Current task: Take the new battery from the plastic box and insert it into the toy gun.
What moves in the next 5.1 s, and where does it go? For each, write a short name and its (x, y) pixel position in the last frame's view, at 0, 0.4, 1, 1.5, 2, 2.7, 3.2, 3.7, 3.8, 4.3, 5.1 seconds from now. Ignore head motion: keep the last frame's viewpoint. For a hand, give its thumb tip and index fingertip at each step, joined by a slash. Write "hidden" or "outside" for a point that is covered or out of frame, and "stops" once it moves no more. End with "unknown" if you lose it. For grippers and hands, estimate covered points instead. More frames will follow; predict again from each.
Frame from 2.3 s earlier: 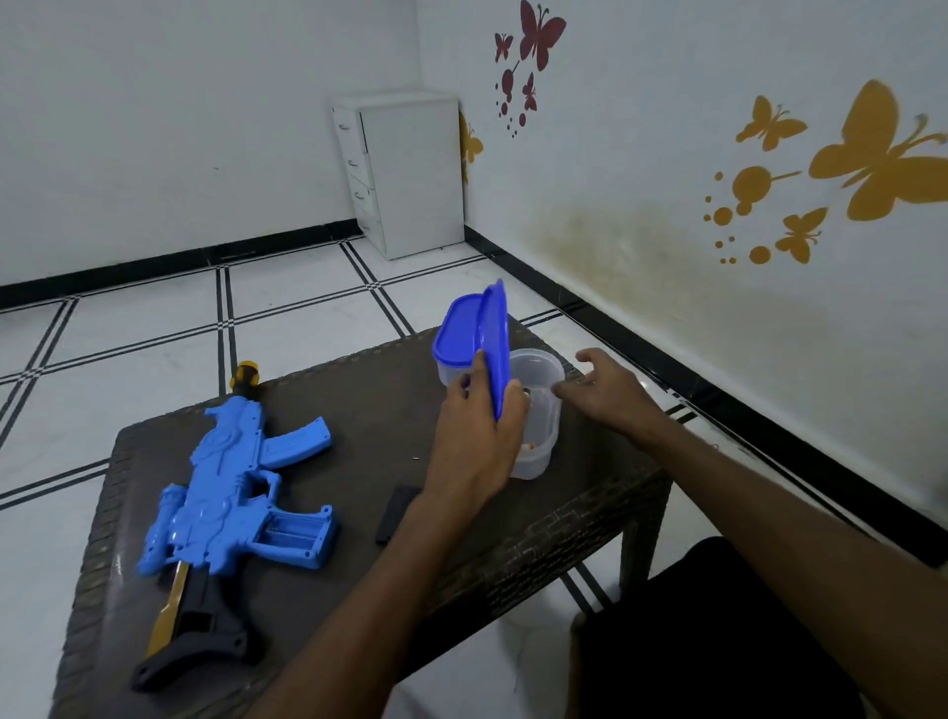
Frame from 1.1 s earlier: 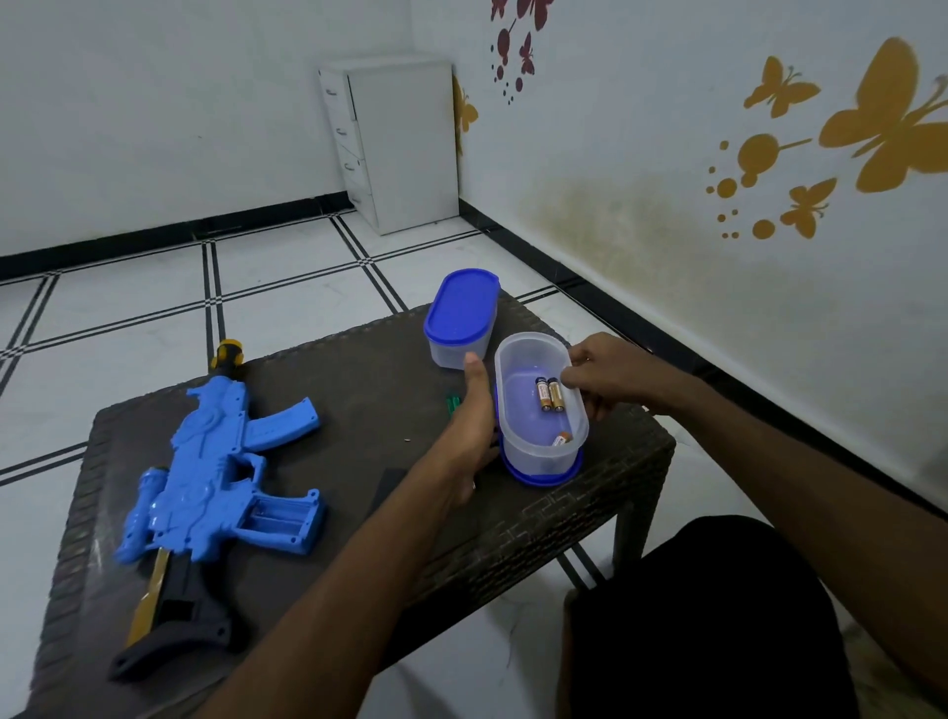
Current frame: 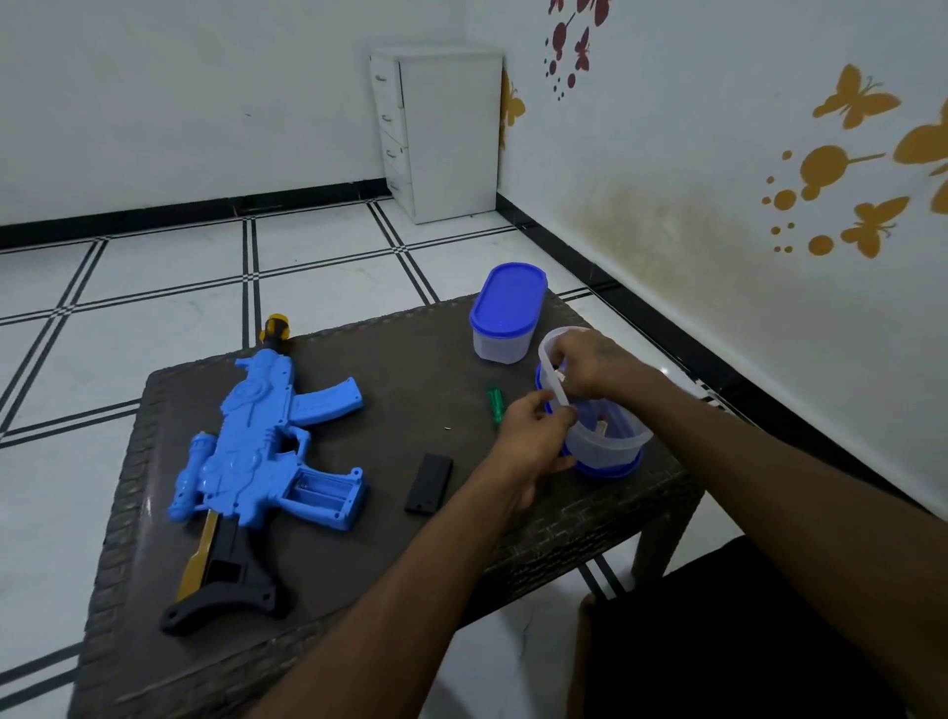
open clear plastic box: (598, 415) (587, 397) stops
AA battery: hidden hidden (459, 368) (379, 429) (327, 467) (309, 490) (313, 491) stops
AA battery: hidden hidden (470, 357) (386, 423) hidden hidden hidden (348, 438) (348, 438) (356, 419) (328, 446)
left hand: (574, 410)/(568, 395) (547, 400)/(553, 400) (364, 378)/(379, 370) (285, 470)/(293, 448) (279, 478)/(296, 442) (273, 481)/(296, 442) (269, 484)/(298, 441) (270, 484)/(297, 440) (270, 484)/(297, 440) (271, 483)/(296, 439) (272, 493)/(297, 438)
right hand: (556, 384)/(555, 363) (565, 368)/(571, 360) (461, 364)/(456, 364) (388, 429)/(384, 430) (335, 484)/(341, 453) (337, 502)/(328, 493) (328, 508)/(338, 474) (356, 442)/(357, 431) (399, 421)/(389, 413) (375, 424)/(380, 415) (338, 441)/(345, 415)

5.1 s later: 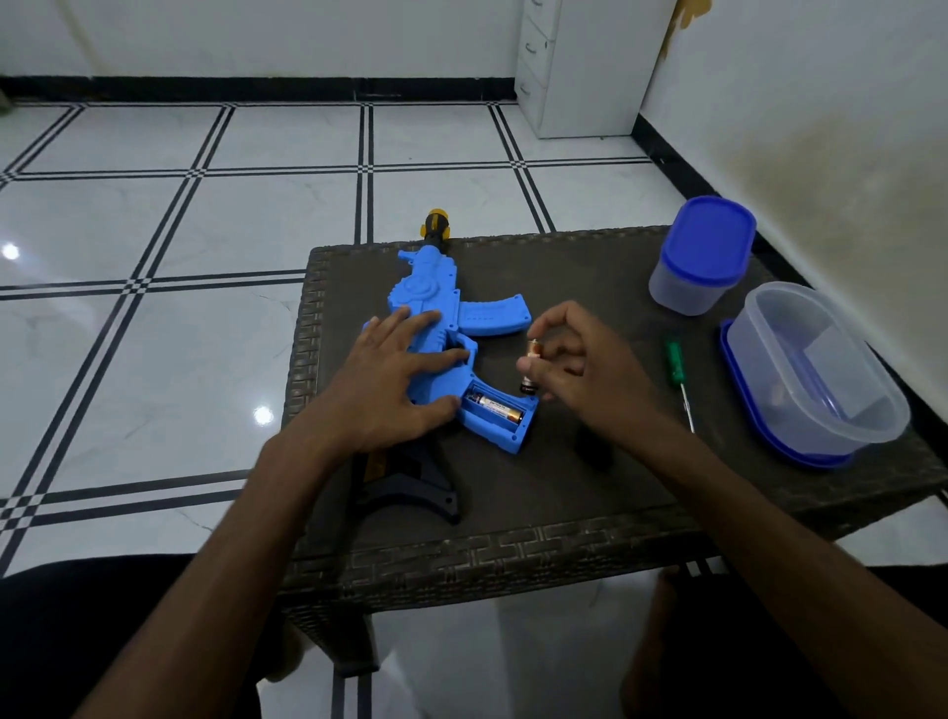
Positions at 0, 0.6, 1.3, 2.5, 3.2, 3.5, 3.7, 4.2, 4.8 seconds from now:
AA battery: (530, 366) (513, 400) (482, 404) (494, 406) stops
AA battery: hidden hidden hidden hidden hidden (875, 325) (859, 327) (524, 388) (461, 414)
left hand: (455, 400)/(466, 347) (454, 399)/(465, 347) (446, 408)/(464, 347) (469, 373)/(486, 328) (761, 428)/(800, 358) (715, 405)/(748, 343) (611, 376)/(622, 328) (439, 383)/(445, 351) (450, 387)/(457, 355)
right hand: (521, 361)/(533, 335) (504, 406)/(507, 392) (492, 425)/(484, 379) (616, 345)/(621, 336) (782, 384)/(782, 357) (798, 328)/(782, 302) (742, 324)/(733, 293) (510, 390)/(512, 364) (491, 409)/(458, 404)

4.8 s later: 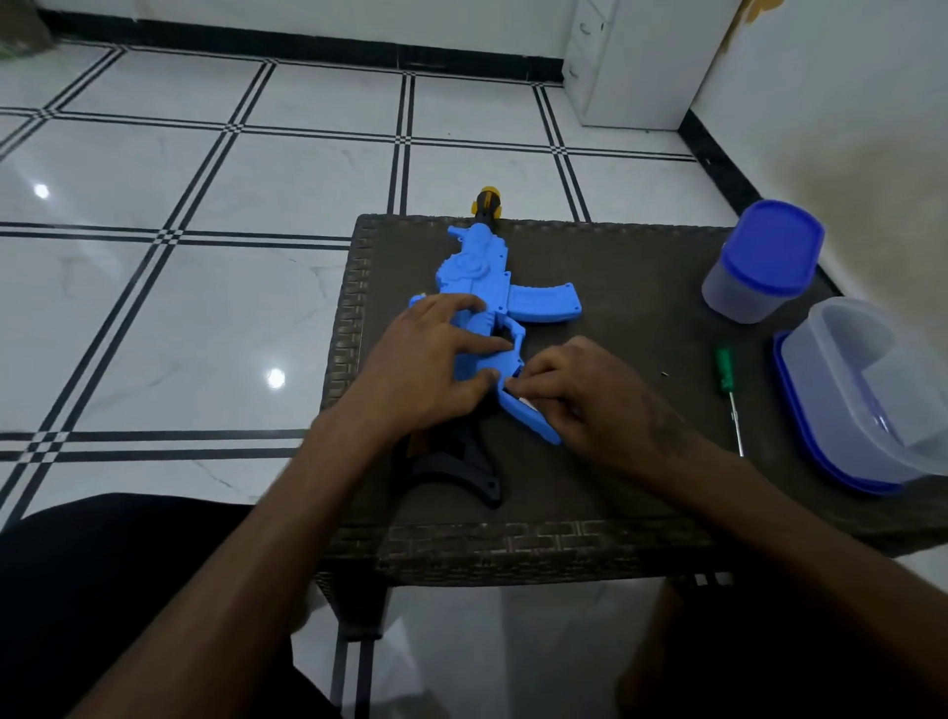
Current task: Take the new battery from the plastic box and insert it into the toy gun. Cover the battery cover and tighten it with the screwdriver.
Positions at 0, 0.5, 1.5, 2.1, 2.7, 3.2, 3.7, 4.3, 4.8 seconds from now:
AA battery: (524, 400) (530, 391) (547, 410) stops
black battery cover: hidden hidden (646, 429) (618, 391) (601, 397) (577, 410) (569, 408) (626, 403) (608, 420)
left hand: (497, 371)/(505, 339) (493, 373)/(506, 339) (506, 389)/(502, 342) (511, 395)/(508, 342) (533, 386)/(536, 354) (517, 384)/(528, 345) (514, 387)/(527, 348) (519, 393)/(529, 348) (518, 397)/(531, 351)
right hand: (536, 397)/(503, 389) (545, 398)/(505, 388) (622, 452)/(632, 401) (639, 398)/(639, 360) (620, 396)/(626, 367) (594, 446)/(589, 391) (594, 444)/(589, 395) (626, 437)/(633, 410) (642, 425)/(589, 363)

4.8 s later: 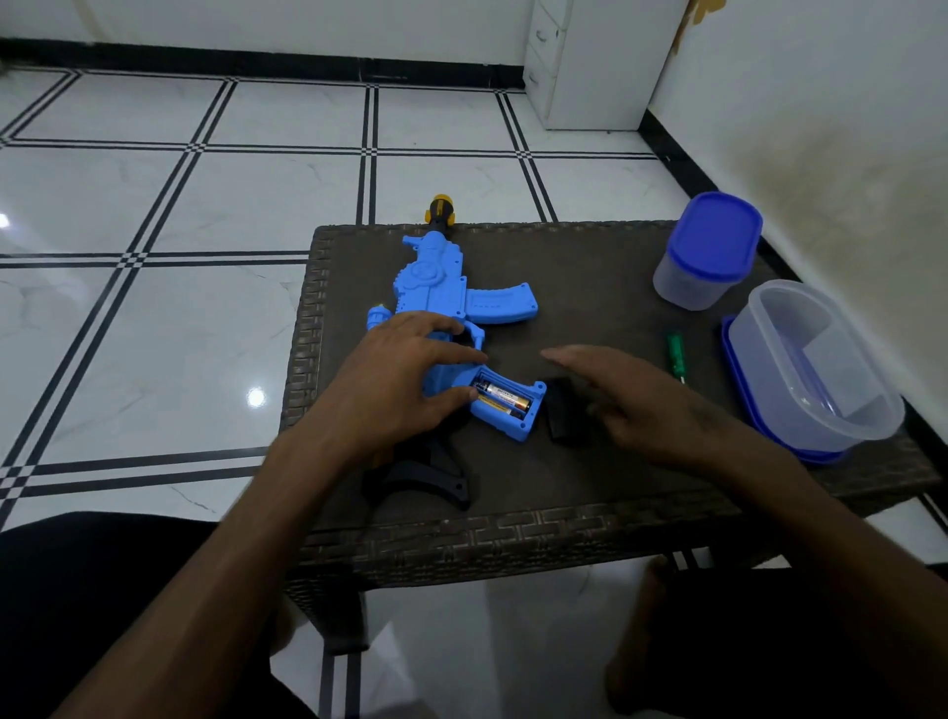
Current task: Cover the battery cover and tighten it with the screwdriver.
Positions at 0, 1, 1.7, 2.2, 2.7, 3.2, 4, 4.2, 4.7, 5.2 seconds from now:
black battery cover: (566, 411) (551, 414) (540, 409) (503, 391) (535, 409) (522, 403) (508, 396) stops
right hand: (598, 414)/(544, 357) (570, 441)/(571, 410) (548, 437)/(568, 406) (505, 422)/(528, 388) (550, 438)/(549, 398) (537, 436)/(538, 390) (549, 425)/(524, 378) (543, 422)/(517, 383) (549, 413)/(512, 381) (546, 420)/(518, 392)

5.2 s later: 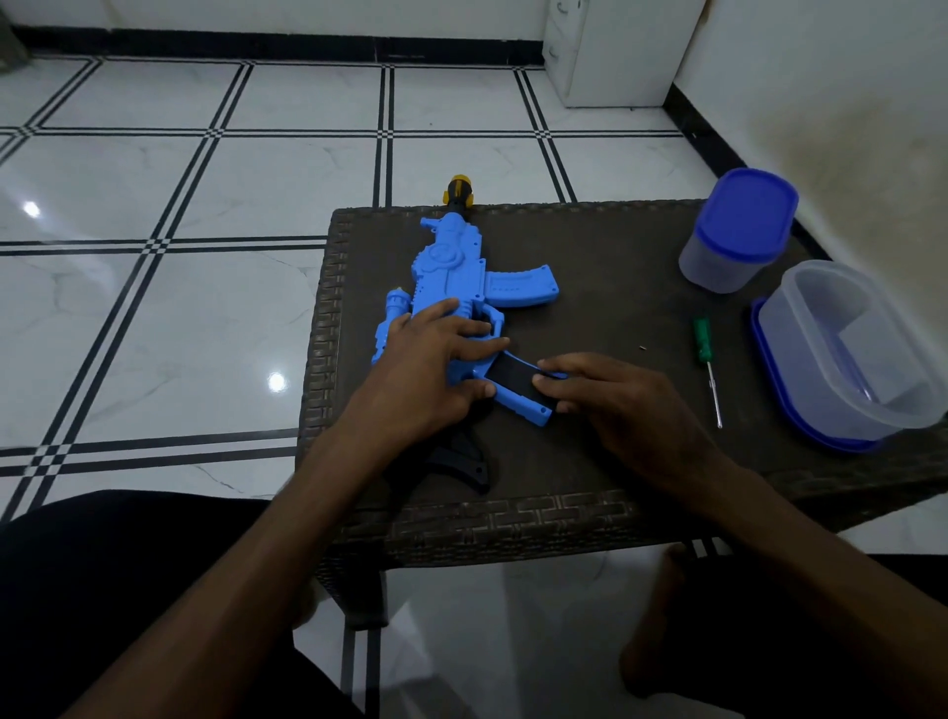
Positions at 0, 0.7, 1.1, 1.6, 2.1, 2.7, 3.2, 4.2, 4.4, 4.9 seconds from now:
green-handled screwdriver: (707, 363) (707, 363) (707, 363) (707, 363) (707, 363) (707, 363) (707, 363) (707, 363) (707, 363) (687, 345)
tiny metal screw: (643, 347) (643, 347) (643, 347) hidden hidden (558, 381) (552, 381) (554, 390) stops
right hand: (567, 405)/(538, 376) (573, 399)/(525, 382) (562, 396)/(549, 388) (628, 363)/(606, 334) (643, 348)/(637, 336) (559, 383)/(558, 383) (553, 384)/(552, 384) (562, 390)/(559, 387) (563, 391)/(557, 384) (657, 352)/(678, 307)

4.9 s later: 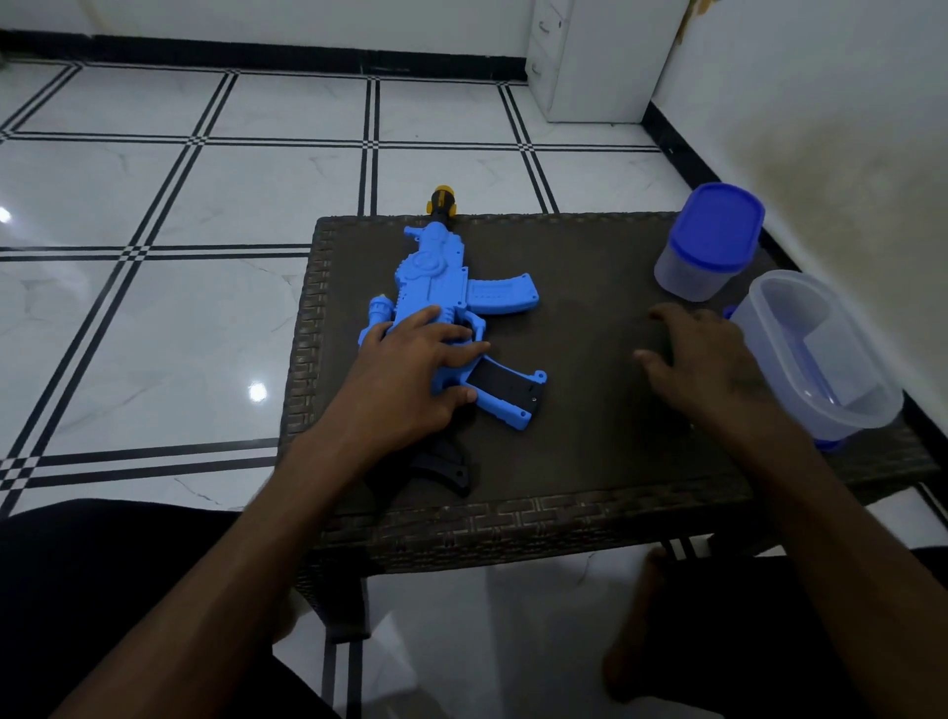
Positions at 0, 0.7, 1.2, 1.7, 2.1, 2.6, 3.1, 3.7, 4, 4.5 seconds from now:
green-handled screwdriver: (649, 346) (623, 323) (628, 296) (609, 305) (605, 317) (596, 327) (584, 334) (592, 344) (590, 338) (587, 333)
right hand: (632, 358)/(652, 315) (597, 318)/(600, 252) (582, 280)/(595, 236) (566, 296)/(579, 245) (578, 284)/(548, 285) (558, 303)/(529, 281) (548, 307)/(527, 289) (558, 306)/(537, 308) (549, 314)/(544, 306) (549, 292)/(537, 295)

